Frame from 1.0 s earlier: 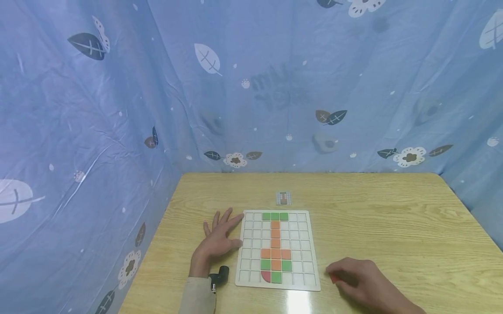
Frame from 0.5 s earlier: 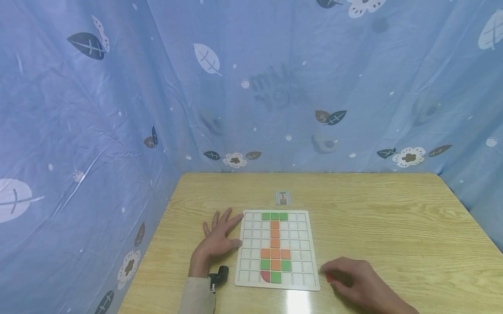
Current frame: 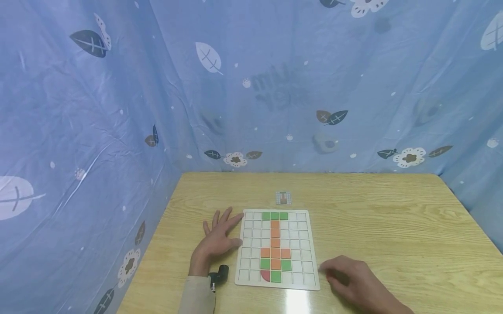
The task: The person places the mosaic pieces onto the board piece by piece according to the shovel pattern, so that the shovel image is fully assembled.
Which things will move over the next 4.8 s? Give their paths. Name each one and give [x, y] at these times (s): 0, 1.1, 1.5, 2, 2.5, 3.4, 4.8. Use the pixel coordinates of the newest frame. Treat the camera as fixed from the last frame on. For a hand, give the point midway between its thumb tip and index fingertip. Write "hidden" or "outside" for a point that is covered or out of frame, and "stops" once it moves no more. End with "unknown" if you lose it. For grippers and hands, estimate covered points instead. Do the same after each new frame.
red quarter-circle mosaic piece: [329, 277] [332, 277] [330, 276] [319, 272] [308, 267] hidden [286, 277]
right hand: [326, 278] [331, 279] [326, 281] [325, 279] [306, 272] [282, 282] [310, 254]

